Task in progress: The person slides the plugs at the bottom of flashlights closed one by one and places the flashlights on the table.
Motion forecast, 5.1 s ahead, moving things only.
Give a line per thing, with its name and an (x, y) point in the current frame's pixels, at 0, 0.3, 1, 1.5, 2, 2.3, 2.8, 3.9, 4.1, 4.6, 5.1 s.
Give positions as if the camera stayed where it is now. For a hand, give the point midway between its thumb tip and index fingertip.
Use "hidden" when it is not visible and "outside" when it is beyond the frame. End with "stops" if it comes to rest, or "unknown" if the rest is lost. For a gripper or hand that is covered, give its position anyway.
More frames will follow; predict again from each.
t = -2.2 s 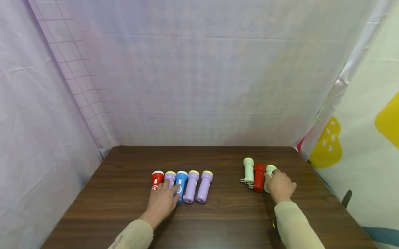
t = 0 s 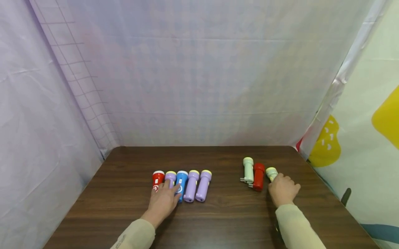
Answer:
pale green flashlight: (276, 180) (276, 181) (276, 181) (277, 178) (276, 171) (271, 166) (260, 169) (234, 174) (231, 174) (230, 174) (227, 176)
right hand: (275, 183) (275, 185) (275, 186) (276, 183) (274, 176) (268, 167) (257, 169) (233, 173) (229, 173) (227, 172) (225, 174)

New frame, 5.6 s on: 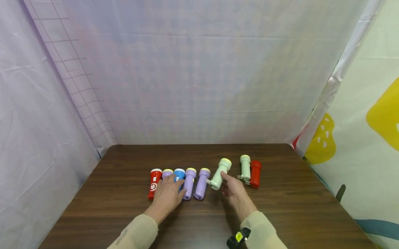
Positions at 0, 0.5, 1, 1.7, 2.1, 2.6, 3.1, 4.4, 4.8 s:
pale green flashlight: (221, 174) (219, 174) (216, 175) (214, 174) stops
left hand: (184, 185) (193, 184) (200, 185) (200, 183) (199, 182) (197, 181) (197, 180) (195, 182) (195, 184)
right hand: (218, 173) (216, 173) (214, 174) (211, 173) (210, 174) (208, 174) stops

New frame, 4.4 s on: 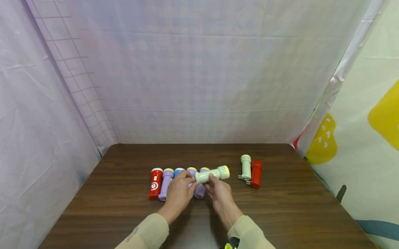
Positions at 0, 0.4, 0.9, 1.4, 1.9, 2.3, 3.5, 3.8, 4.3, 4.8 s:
pale green flashlight: (212, 175) (212, 175) (212, 175) (213, 175) (214, 173) (215, 172) (218, 179) (218, 183) (217, 184) (216, 185)
left hand: (196, 182) (196, 183) (197, 185) (198, 185) (199, 183) (198, 183) (182, 181) (181, 181) stops
right hand: (207, 173) (207, 174) (207, 174) (208, 173) (210, 172) (211, 172) (216, 178) (217, 182) stops

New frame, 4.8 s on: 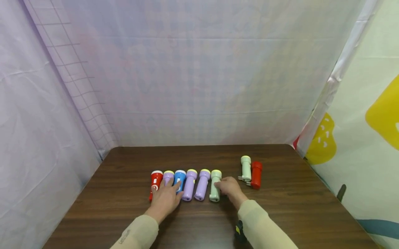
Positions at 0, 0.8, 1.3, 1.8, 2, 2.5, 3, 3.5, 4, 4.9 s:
right hand: (216, 184) (216, 182) (215, 183) (215, 182) (215, 181) (218, 177) (228, 170) (249, 164) (258, 170) (255, 173)

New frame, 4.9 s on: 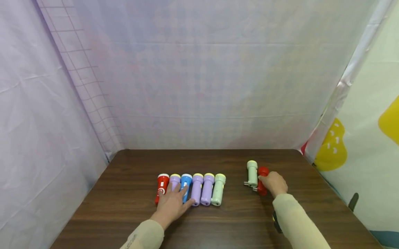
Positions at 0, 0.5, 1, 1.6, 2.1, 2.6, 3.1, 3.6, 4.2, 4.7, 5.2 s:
plain red flashlight: (262, 181) (263, 181) (264, 182) (266, 182) (267, 181) (260, 177) (250, 176) (243, 177) (235, 179) (227, 180) (222, 180)
left hand: (190, 192) (189, 192) (190, 193) (189, 192) (189, 192) (190, 192) (190, 192) (189, 192) (191, 189) (199, 187) (205, 187)
right hand: (262, 179) (261, 182) (262, 182) (265, 183) (266, 180) (259, 176) (248, 176) (242, 176) (233, 176) (224, 177) (219, 178)

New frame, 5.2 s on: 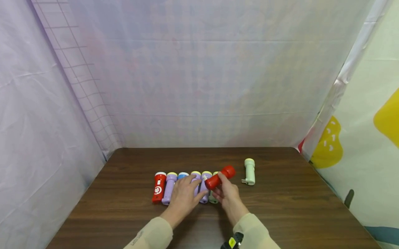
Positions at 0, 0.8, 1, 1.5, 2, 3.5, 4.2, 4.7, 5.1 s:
left hand: (202, 185) (203, 183) (202, 183) (200, 183) (198, 183) (198, 186) (199, 188) (193, 188) (189, 187)

